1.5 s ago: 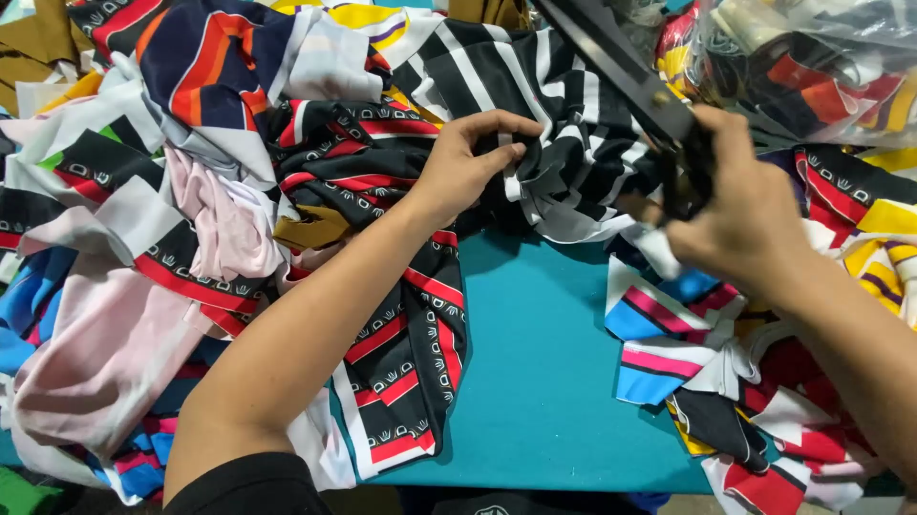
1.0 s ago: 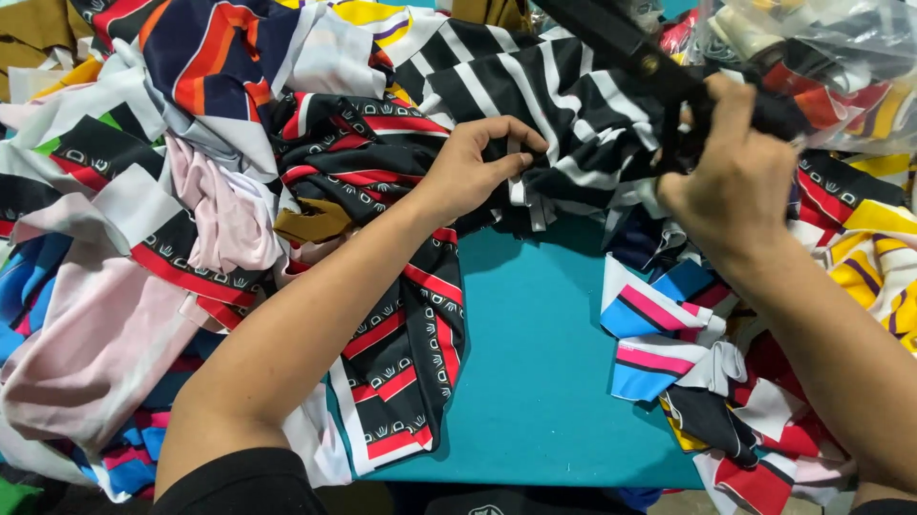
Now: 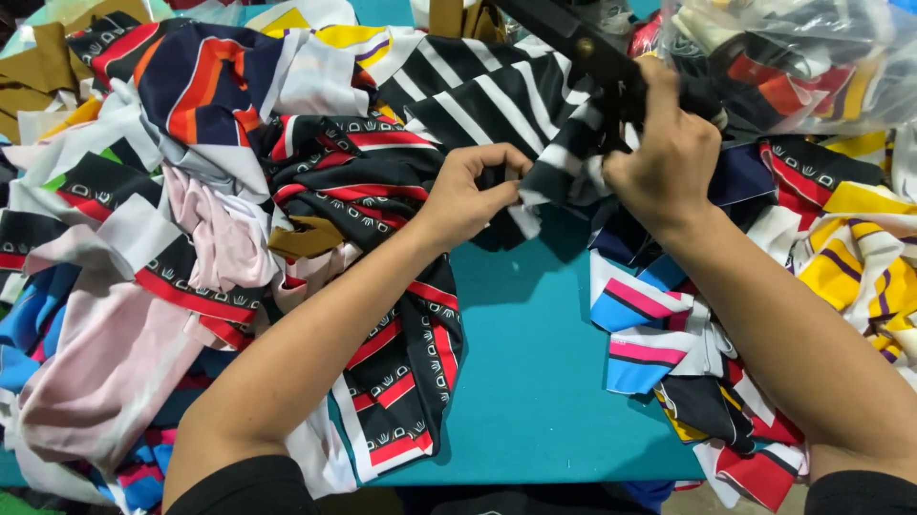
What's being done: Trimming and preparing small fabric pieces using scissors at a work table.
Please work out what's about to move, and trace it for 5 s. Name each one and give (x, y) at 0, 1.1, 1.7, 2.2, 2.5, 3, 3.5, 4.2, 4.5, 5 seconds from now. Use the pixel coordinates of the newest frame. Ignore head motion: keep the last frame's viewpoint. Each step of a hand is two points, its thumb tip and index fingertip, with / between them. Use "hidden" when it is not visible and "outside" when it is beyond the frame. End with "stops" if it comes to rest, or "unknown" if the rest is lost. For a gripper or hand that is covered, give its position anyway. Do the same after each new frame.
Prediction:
large black tailor's scissors: (585, 49) (596, 68) (597, 73) (601, 77) (613, 71) (612, 69) (603, 69) (607, 54) (606, 86) (599, 156)
black and white striped fabric: (516, 122) (500, 119) (514, 128) (518, 129) (532, 137) (527, 141) (527, 141) (524, 153) (516, 151) (542, 164)
left hand: (527, 188)/(537, 185) (572, 213)/(586, 208) (476, 156)/(465, 90) (460, 125)/(482, 98) (477, 77)/(488, 51) (508, 180)/(467, 172) (500, 175)/(489, 150) (518, 223)/(539, 226) (502, 236)/(548, 226) (545, 255)/(563, 244)
right hand: (629, 136)/(642, 68) (563, 158)/(597, 101) (570, 156)/(604, 101) (571, 155)/(607, 103) (574, 151)/(614, 99) (571, 146)/(621, 96) (567, 145)/(614, 95) (596, 145)/(620, 59) (586, 187)/(614, 108) (592, 254)/(600, 192)

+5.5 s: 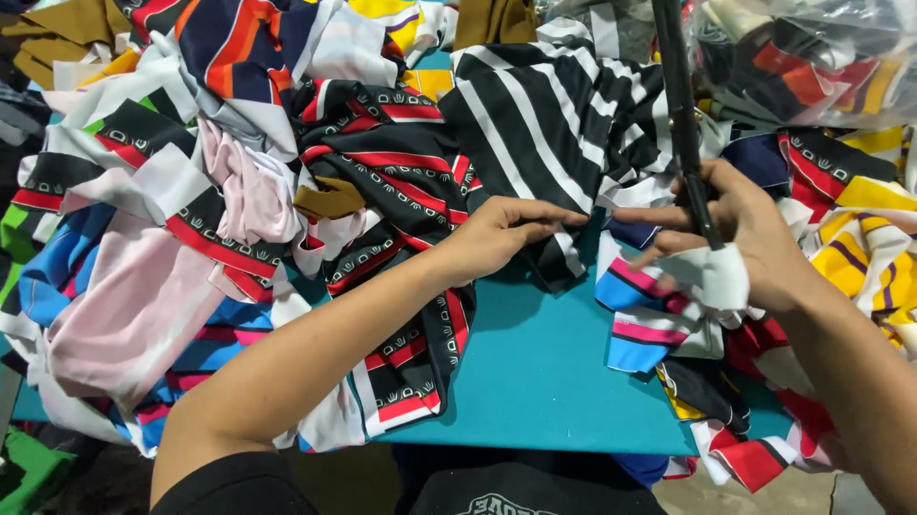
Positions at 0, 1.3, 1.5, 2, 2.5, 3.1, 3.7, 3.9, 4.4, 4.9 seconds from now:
large black tailor's scissors: (685, 140) (612, 299) (613, 295) (610, 277) (643, 278) (689, 165) (604, 102) (611, 94) (689, 198) (653, 278)
black and white striped fabric: (562, 140) (582, 132) (581, 131) (583, 129) (574, 130) (562, 133) (556, 131) (554, 135) (580, 128) (590, 122)
left hand: (551, 227)/(585, 218) (529, 187)/(537, 140) (526, 183)/(524, 124) (530, 183)/(524, 115) (509, 168)/(497, 100) (521, 192)/(545, 180) (544, 210)/(557, 156) (550, 220)/(568, 193) (537, 119)/(535, 55) (537, 138)/(537, 70)
right hand: (658, 233)/(669, 196) (694, 393)/(628, 334) (705, 384)/(626, 334) (696, 356)/(606, 318) (709, 373)/(670, 292) (668, 285)/(721, 190) (575, 202)/(616, 125) (577, 191)/(626, 116) (762, 290)/(681, 243) (737, 381)/(660, 303)

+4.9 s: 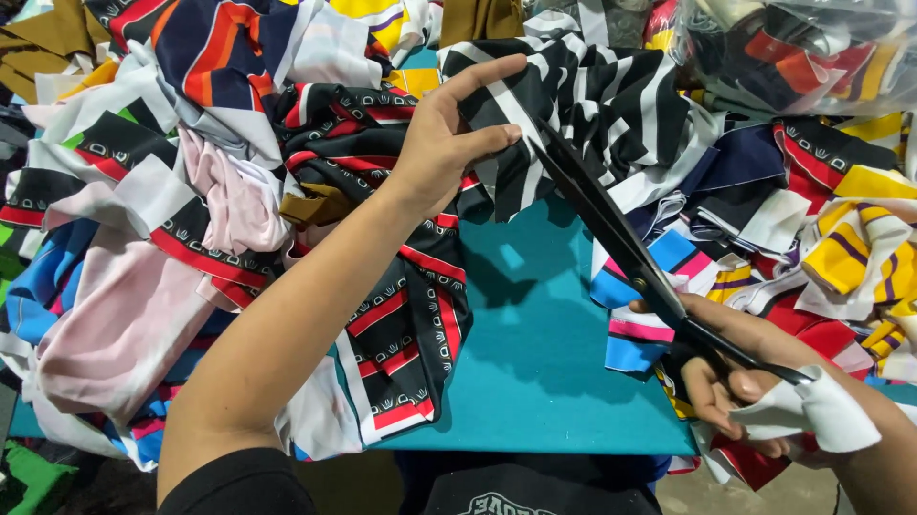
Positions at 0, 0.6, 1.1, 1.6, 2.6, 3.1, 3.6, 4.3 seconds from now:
large black tailor's scissors: (643, 275) (615, 260) (592, 254) stops
left hand: (520, 136)/(516, 66) (537, 166)/(538, 78) (533, 174)/(521, 63) (539, 161)/(532, 76) (556, 189)/(530, 71) (558, 193)/(530, 72) stops
right hand: (730, 379)/(652, 300) (683, 359)/(617, 281) (629, 357)/(580, 294) (623, 355)/(579, 292) (609, 361)/(574, 290) (600, 363)/(572, 292) (604, 362)/(573, 291) (597, 358)/(575, 294)

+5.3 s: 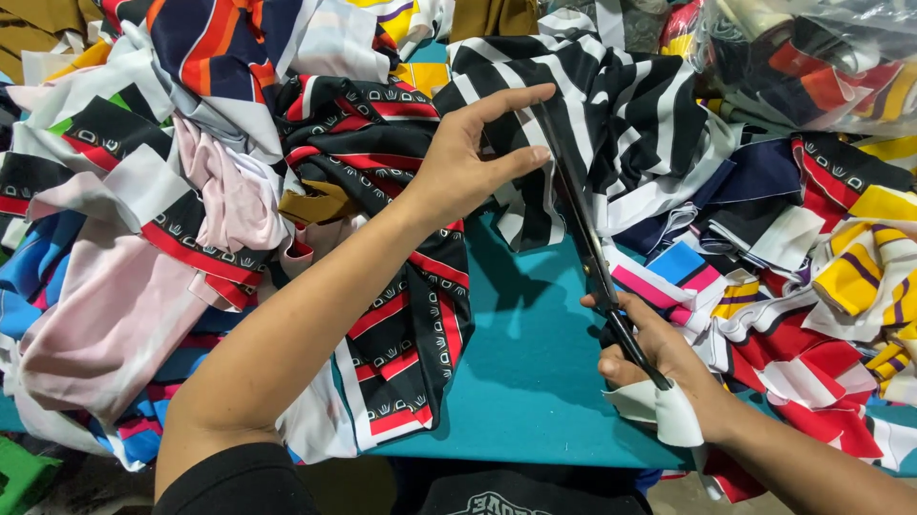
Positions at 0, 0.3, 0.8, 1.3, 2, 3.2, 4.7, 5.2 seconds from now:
left hand: (542, 152)/(548, 90) (548, 173)/(548, 85) (561, 191)/(552, 84) (560, 196)/(551, 82) (552, 162)/(555, 87) (563, 194)/(557, 88) (570, 204)/(560, 84) (570, 208)/(557, 78)
right hand: (600, 361)/(580, 300) (610, 371)/(582, 303) (610, 374)/(580, 304) (596, 368)/(579, 305) (617, 373)/(582, 299) (598, 368)/(578, 307) (639, 387)/(587, 297) (623, 382)/(585, 302)

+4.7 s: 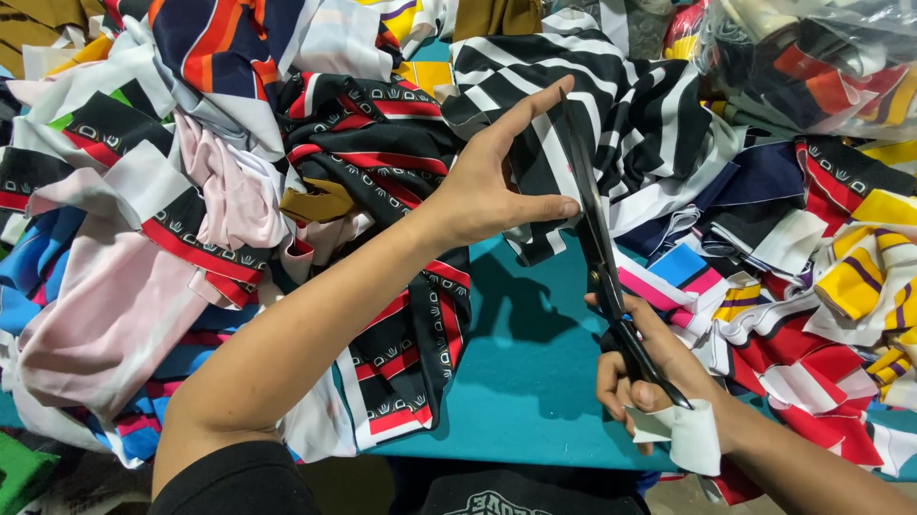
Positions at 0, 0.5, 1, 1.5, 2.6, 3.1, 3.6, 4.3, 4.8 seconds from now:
left hand: (573, 206)/(565, 86) (574, 210)/(562, 79) (578, 223)/(565, 83) (575, 224)/(563, 81) (546, 147)/(554, 87) (565, 192)/(556, 71) (565, 202)/(554, 71) (561, 190)/(564, 76) (568, 203)/(562, 71)
right hand: (641, 391)/(588, 299) (625, 385)/(586, 304) (626, 390)/(586, 301) (624, 385)/(589, 305) (614, 381)/(584, 302) (628, 389)/(588, 306) (613, 382)/(586, 303) (624, 386)/(584, 307) (615, 389)/(586, 313)

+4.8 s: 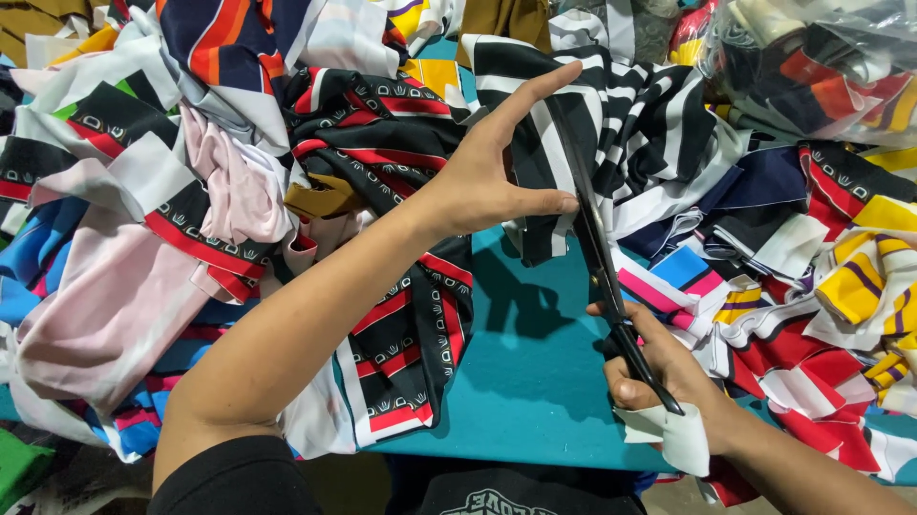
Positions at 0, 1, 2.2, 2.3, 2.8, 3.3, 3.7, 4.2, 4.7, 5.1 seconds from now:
left hand: (574, 202)/(571, 70) (570, 188)/(564, 57) (569, 184)/(575, 66) (573, 190)/(576, 62) (578, 197)/(572, 64) (576, 200)/(569, 63) (561, 149)/(573, 76) (575, 189)/(573, 54) (562, 147)/(572, 58) (559, 170)/(579, 80)

